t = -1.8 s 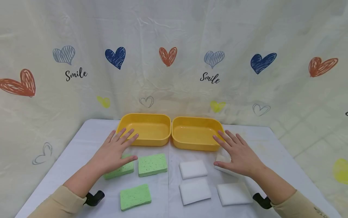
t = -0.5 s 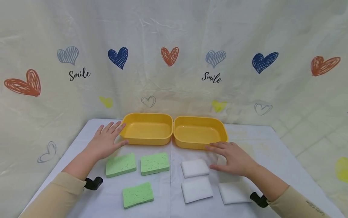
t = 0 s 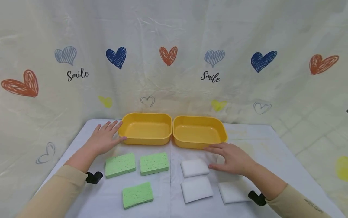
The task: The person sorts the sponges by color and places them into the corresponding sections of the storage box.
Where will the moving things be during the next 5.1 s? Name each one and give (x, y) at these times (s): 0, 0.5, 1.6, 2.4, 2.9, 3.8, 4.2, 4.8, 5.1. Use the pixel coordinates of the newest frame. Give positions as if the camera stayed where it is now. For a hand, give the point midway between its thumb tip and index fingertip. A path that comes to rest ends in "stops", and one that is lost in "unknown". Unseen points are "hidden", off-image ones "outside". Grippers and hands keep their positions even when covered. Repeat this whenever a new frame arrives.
white sponge: (195, 168) (195, 168) (194, 168) (195, 167) (198, 162) (184, 147) (171, 138) (152, 130) (146, 130)
right hand: (211, 158) (206, 164) (206, 169) (206, 167) (210, 163) (196, 149) (182, 139) (162, 132) (156, 132)

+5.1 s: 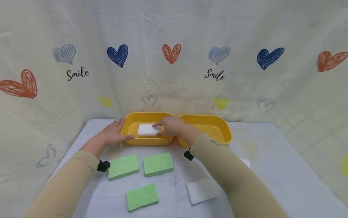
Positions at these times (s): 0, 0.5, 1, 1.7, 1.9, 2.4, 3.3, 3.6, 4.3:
white sponge: (149, 130) (141, 132) stops
right hand: (159, 132) (150, 133) (147, 131) (153, 127) (159, 127) (185, 137) (240, 158) (245, 165) (247, 169)

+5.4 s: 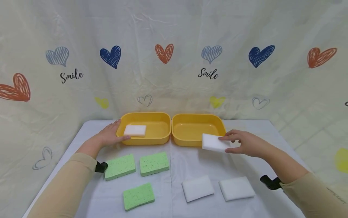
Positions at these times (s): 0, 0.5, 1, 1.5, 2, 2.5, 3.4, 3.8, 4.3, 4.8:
white sponge: (216, 143) (193, 134) (170, 125) (158, 126) (156, 130) stops
right hand: (227, 147) (203, 137) (180, 128) (168, 127) (166, 131) (165, 131) (174, 131) (185, 139) (199, 157) (208, 180)

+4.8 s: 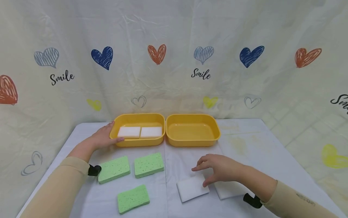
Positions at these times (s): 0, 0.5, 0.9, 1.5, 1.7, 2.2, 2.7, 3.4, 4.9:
white sponge: (192, 188) (193, 188) (192, 185) (186, 160) (181, 151) (169, 137) (149, 129) (129, 128) (129, 128)
right hand: (203, 179) (203, 189) (203, 185) (198, 164) (193, 154) (180, 140) (158, 131) (139, 130) (158, 124)

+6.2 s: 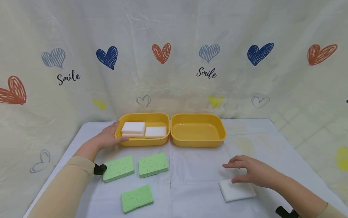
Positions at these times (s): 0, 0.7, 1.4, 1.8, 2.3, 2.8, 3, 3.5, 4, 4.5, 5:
white sponge: (237, 190) (237, 190) (226, 171) (206, 149) (181, 127) (162, 123) (156, 125) stops
right hand: (232, 175) (245, 191) (234, 172) (216, 151) (189, 129) (170, 125) (164, 126) (162, 128) (162, 127) (167, 124) (193, 123)

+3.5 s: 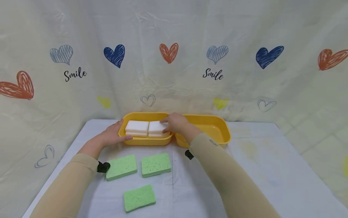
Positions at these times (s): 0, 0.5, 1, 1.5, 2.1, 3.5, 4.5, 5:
right hand: (166, 128) (166, 127) (172, 124) (198, 125) (230, 134) stops

